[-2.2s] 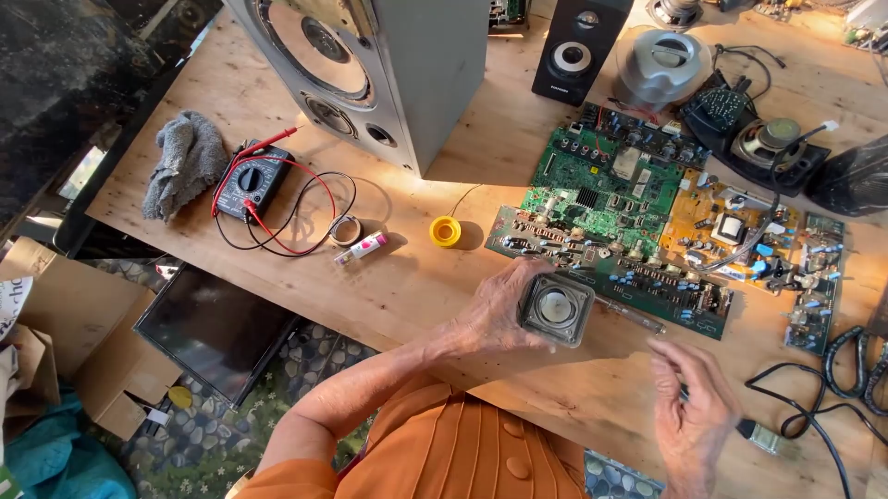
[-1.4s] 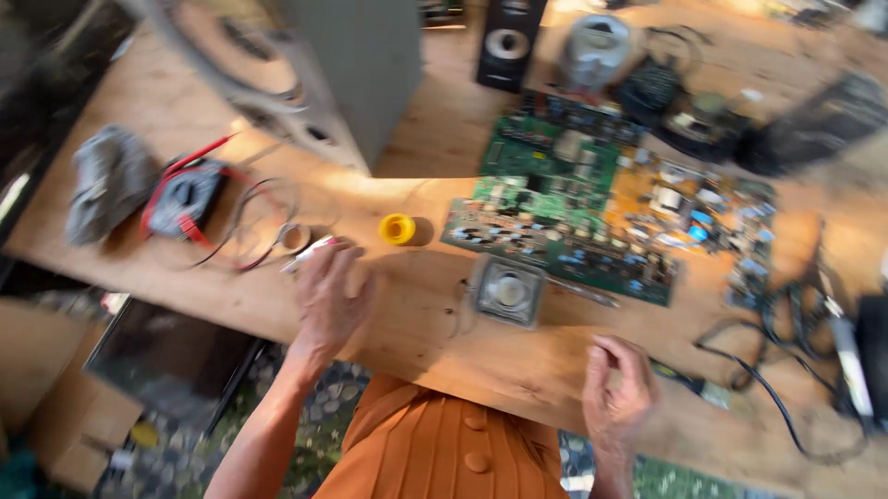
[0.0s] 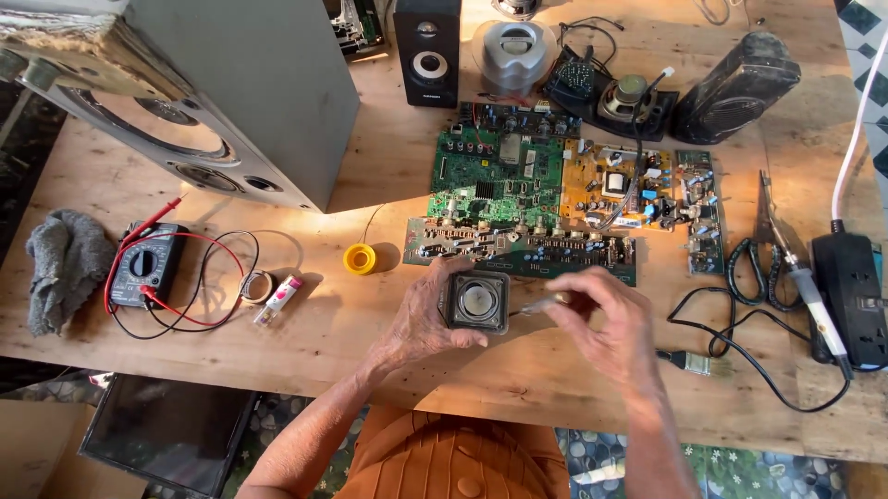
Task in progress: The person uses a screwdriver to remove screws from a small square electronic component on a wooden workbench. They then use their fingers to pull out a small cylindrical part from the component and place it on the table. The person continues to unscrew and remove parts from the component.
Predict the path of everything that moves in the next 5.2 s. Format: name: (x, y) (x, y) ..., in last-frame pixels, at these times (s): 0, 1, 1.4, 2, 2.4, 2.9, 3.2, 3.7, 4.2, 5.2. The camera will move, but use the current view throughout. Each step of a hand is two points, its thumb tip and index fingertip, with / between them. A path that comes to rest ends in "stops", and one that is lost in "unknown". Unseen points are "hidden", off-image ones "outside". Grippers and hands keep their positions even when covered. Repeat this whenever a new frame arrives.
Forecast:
small square speaker: (477, 301) (469, 296) (466, 297) (469, 302) (468, 313) (460, 301) (452, 293) (452, 293) (456, 306) (470, 302)
clear-handled screwdriver: (545, 304) (499, 275) (497, 277) (511, 288) (583, 302) (566, 324) (559, 322) (548, 321) (563, 325) (545, 335)
left hand: (489, 348)/(472, 264) (471, 332)/(441, 241) (469, 334)/(440, 241) (471, 340)/(444, 250) (465, 348)/(461, 278) (463, 339)/(443, 266) (458, 332)/(433, 260) (456, 332)/(431, 261) (460, 342)/(440, 271) (469, 339)/(453, 262)
right hand: (546, 307)/(551, 288) (496, 281)/(495, 268) (492, 284)/(492, 272) (509, 292)/(508, 284) (605, 303)/(606, 294) (590, 324)/(589, 318) (587, 323)/(583, 314) (577, 325)/(575, 316) (593, 333)/(593, 324) (571, 346)/(572, 334)

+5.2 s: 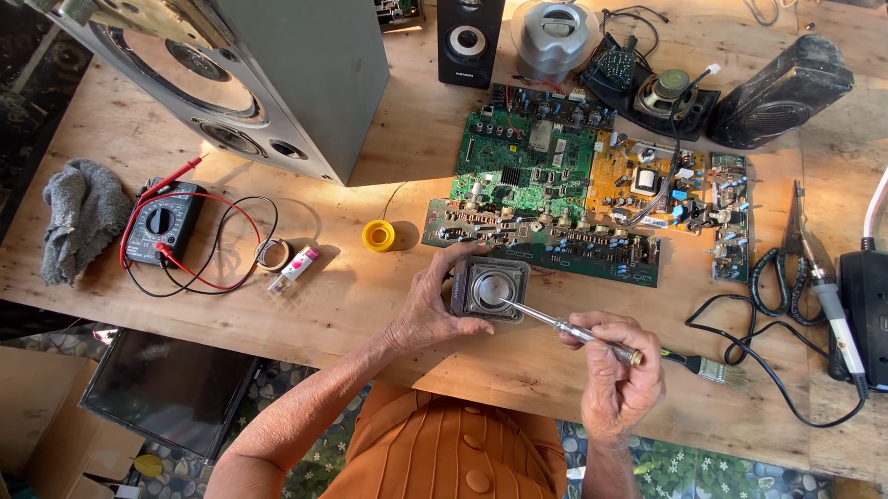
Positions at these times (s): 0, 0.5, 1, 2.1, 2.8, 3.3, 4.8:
small square speaker: (493, 290) (490, 284) (489, 275) (484, 273) (493, 277) (496, 281) (480, 275)
clear-handled screwdriver: (572, 330) (549, 293) (536, 270) (496, 248) (511, 233) (536, 236) (484, 216)
left hand: (492, 327)/(480, 248) (490, 322)/(479, 243) (498, 318)/(474, 235) (498, 315)/(475, 232) (502, 318)/(479, 232) (494, 316)/(479, 235) (480, 313)/(466, 237)
right hand: (598, 343)/(599, 331) (563, 299)/(566, 293) (543, 265)/(544, 265) (479, 246)/(482, 245) (488, 236)/(496, 234) (540, 226)/(546, 223) (474, 216)/(480, 219)

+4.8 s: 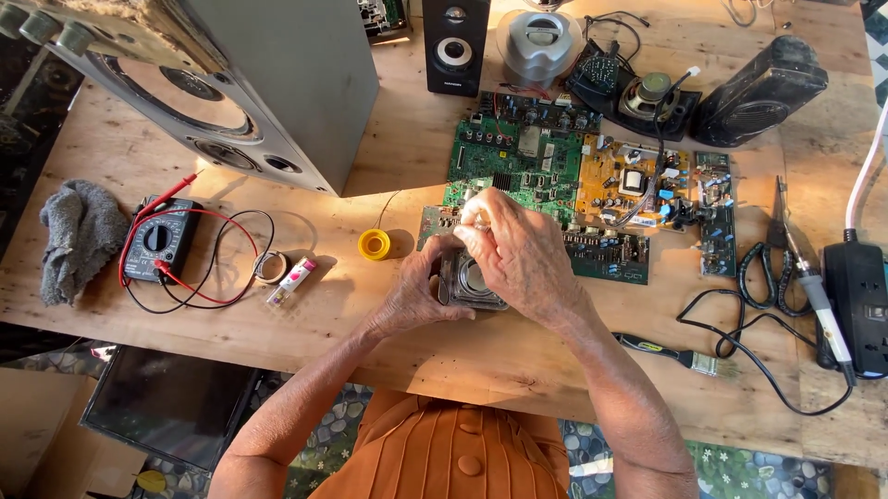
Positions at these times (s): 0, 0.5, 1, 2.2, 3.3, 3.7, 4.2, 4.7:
clear-handled screwdriver: (476, 222) (469, 234) (470, 229) (489, 242) (509, 250) (506, 250) (503, 248) (511, 240)
left hand: (476, 316)/(460, 242) (459, 247)/(467, 231) (471, 240)/(476, 234) (488, 253)/(475, 241) (501, 260)/(508, 247) stops
right hand: (466, 223)/(472, 225) (455, 233)/(466, 235) (462, 228)/(474, 227) (473, 242)/(480, 235) (495, 251)/(495, 231) (494, 249)/(491, 231) (484, 244)/(492, 223) (487, 245)/(495, 223)

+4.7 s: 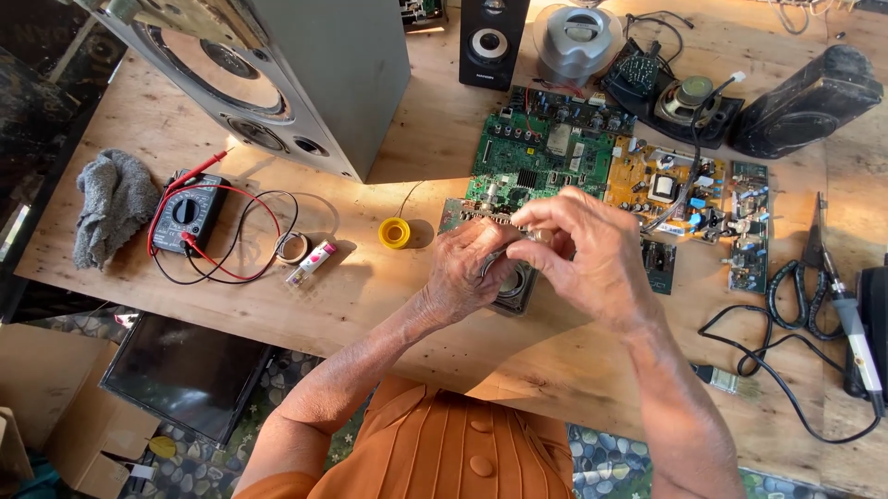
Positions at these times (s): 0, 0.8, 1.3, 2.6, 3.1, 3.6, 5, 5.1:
clear-handled screwdriver: (531, 236) (504, 234) (489, 233) (496, 226) (496, 228) (476, 230) stops
left hand: (521, 249)/(523, 242) (498, 251)/(486, 257) (502, 237)/(491, 253) (500, 242)/(503, 244) (511, 248)/(497, 234) (486, 251)/(483, 239) stops
right hand: (507, 240)/(516, 218) (473, 234)/(499, 230) (478, 231)/(494, 222) (492, 224)/(487, 193) (490, 230)/(483, 213) (462, 240)/(475, 202) (467, 235)/(465, 204) (463, 243)/(468, 199)

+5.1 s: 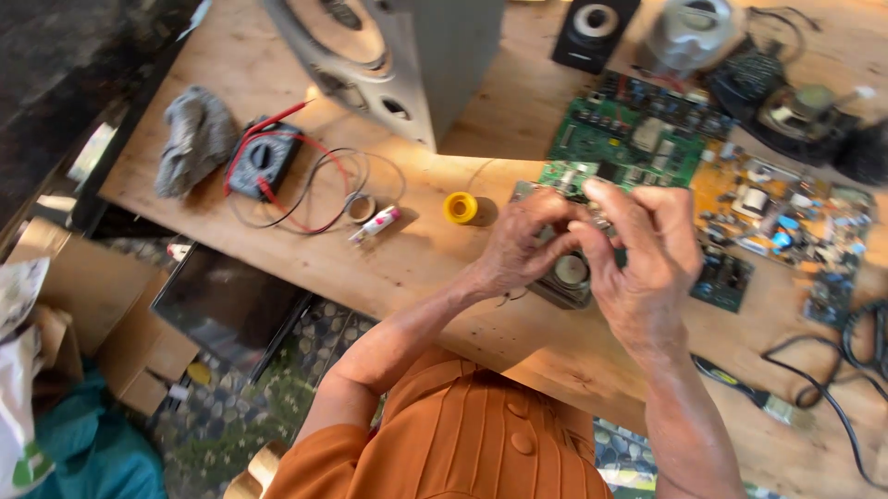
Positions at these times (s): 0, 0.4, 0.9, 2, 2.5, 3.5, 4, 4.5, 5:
clear-handled screwdriver: (592, 215) (612, 210) (607, 211) (726, 259) (716, 266) (616, 269) (617, 277) (603, 282) (612, 286)
left hand: (586, 236)/(586, 226) (600, 230)/(602, 219) (604, 231)/(599, 222) (528, 171)/(521, 174) (515, 149)/(505, 160) (558, 268)/(558, 266) (522, 289)/(518, 286) (546, 310)/(534, 266) (528, 285)/(534, 280)
right hand: (582, 228)/(592, 182) (604, 212)/(606, 178) (596, 218)/(614, 181) (753, 252)/(775, 235) (742, 260)/(764, 244) (609, 265)/(618, 245) (607, 276)/(614, 255) (586, 281)/(596, 262) (599, 284)/(611, 264)

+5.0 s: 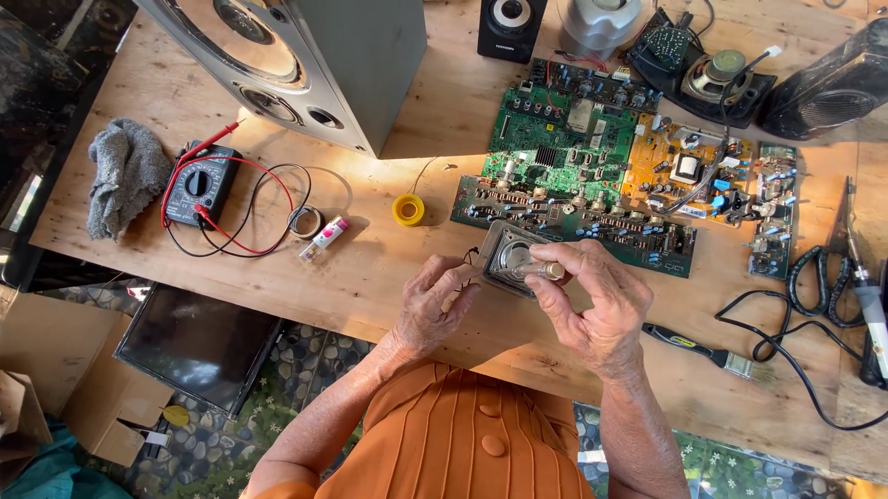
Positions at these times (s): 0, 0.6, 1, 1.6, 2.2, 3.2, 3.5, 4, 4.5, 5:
small square speaker: (516, 258) (516, 258) (511, 262) (492, 268) (491, 266) (490, 262) (482, 266) (495, 274) (491, 256) (499, 269)
clear-handled screwdriver: (540, 270) (538, 262) (545, 247) (527, 259) (515, 262) (478, 277) (469, 280) (476, 273) (484, 265) hidden
left hand: (475, 281)/(479, 274) (477, 277)/(479, 267) (479, 275)/(479, 265) (503, 270)/(493, 262) (502, 270)/(489, 268) (496, 275)/(496, 271) (504, 287)/(495, 269) (508, 286)/(493, 264) (513, 278)/(500, 261) (501, 276)/(510, 251)
right hand: (528, 270)/(536, 249) (536, 259)/(543, 236) (553, 237)/(566, 212) (526, 246)/(560, 217) (501, 257)/(517, 239) (534, 267)/(509, 294) (517, 255)/(505, 256) (495, 251)/(485, 277) (515, 197)/(518, 191) (469, 229)/(459, 241)

